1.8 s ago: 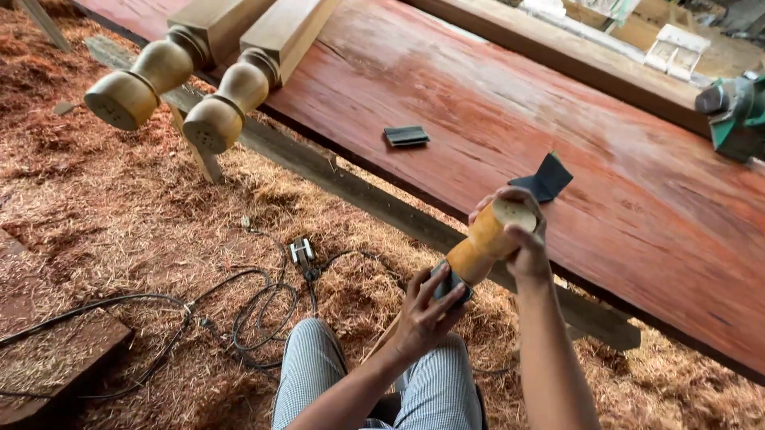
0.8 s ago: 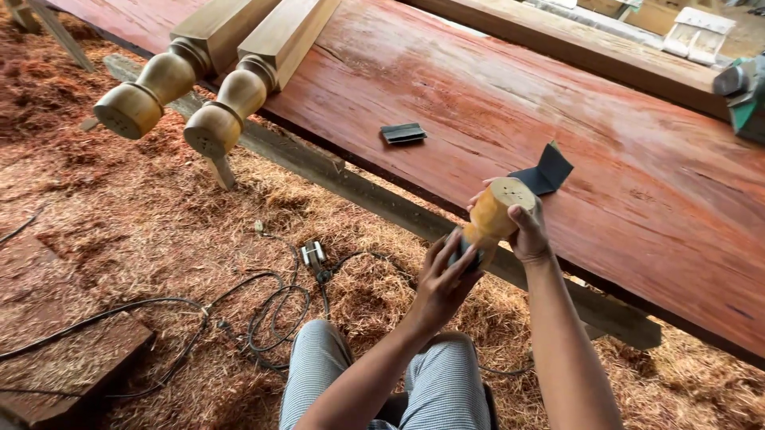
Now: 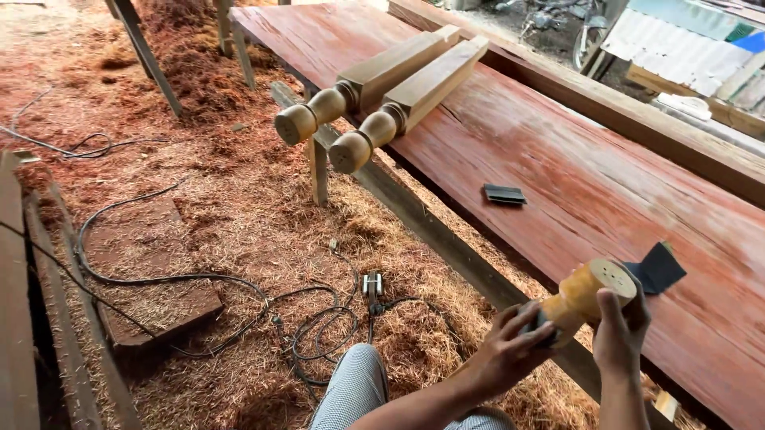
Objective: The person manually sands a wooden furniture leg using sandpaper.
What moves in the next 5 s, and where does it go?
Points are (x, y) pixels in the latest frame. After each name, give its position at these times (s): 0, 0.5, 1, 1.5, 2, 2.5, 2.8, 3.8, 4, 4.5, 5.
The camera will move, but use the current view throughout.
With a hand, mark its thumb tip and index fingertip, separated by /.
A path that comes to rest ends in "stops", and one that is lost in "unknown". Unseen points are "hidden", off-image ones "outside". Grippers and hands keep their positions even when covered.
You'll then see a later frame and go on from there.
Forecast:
turned wooden furniture leg: (555, 319) (568, 304) (551, 315) (547, 329) (570, 303) (575, 291) (570, 302) (561, 314) (552, 316) (555, 317) (566, 305)
dark folded sandpaper piece: (538, 327) (553, 310) (526, 331) (529, 312) (570, 301) (585, 293) (604, 268) (573, 288) (605, 254) (604, 254) (590, 283)
left hand: (554, 357)/(555, 327) (567, 340)/(567, 309) (538, 358)/(538, 331) (542, 340)/(543, 314) (580, 332)/(584, 305) (600, 321)/(605, 296) (611, 298)/(617, 271) (563, 301)/(570, 273) (593, 274)/(602, 244) (598, 284)/(605, 252) (608, 318)/(622, 301)
right hand: (607, 293)/(610, 271) (581, 306)/(617, 285) (565, 283)/(610, 269) (583, 299)/(611, 268) (662, 266)/(622, 258) (642, 255)/(619, 246) (605, 263)/(618, 244) (639, 248)/(601, 241) stops

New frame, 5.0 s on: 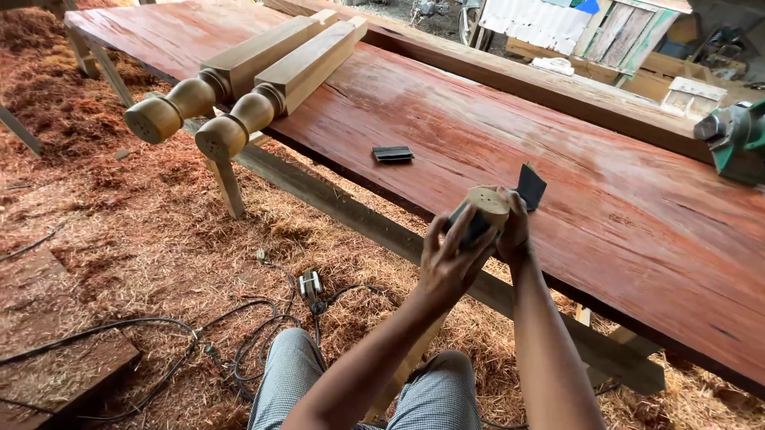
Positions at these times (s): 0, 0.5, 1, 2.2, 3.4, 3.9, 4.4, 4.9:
turned wooden furniture leg: (464, 253) (464, 254) (465, 253) (459, 249) (417, 332) (436, 298) (468, 256) (475, 254)
dark folded sandpaper piece: (467, 225) (465, 239) (462, 241) (458, 252) (373, 334) (407, 300) (469, 250) (477, 247)
left hand: (488, 251)/(492, 232) (485, 258)/(491, 242) (483, 258)/(491, 240) (477, 274)/(474, 249) (380, 340)/(376, 320) (426, 325)/(421, 299) (486, 278)/(488, 252) (493, 272)/(495, 249)
right hand: (505, 189)/(482, 189) (503, 189)/(483, 190) (501, 189)/(481, 192) (504, 186)/(483, 187) (451, 276)/(478, 230) (488, 226)/(470, 210) (503, 207)/(480, 196) (519, 205)/(487, 195)

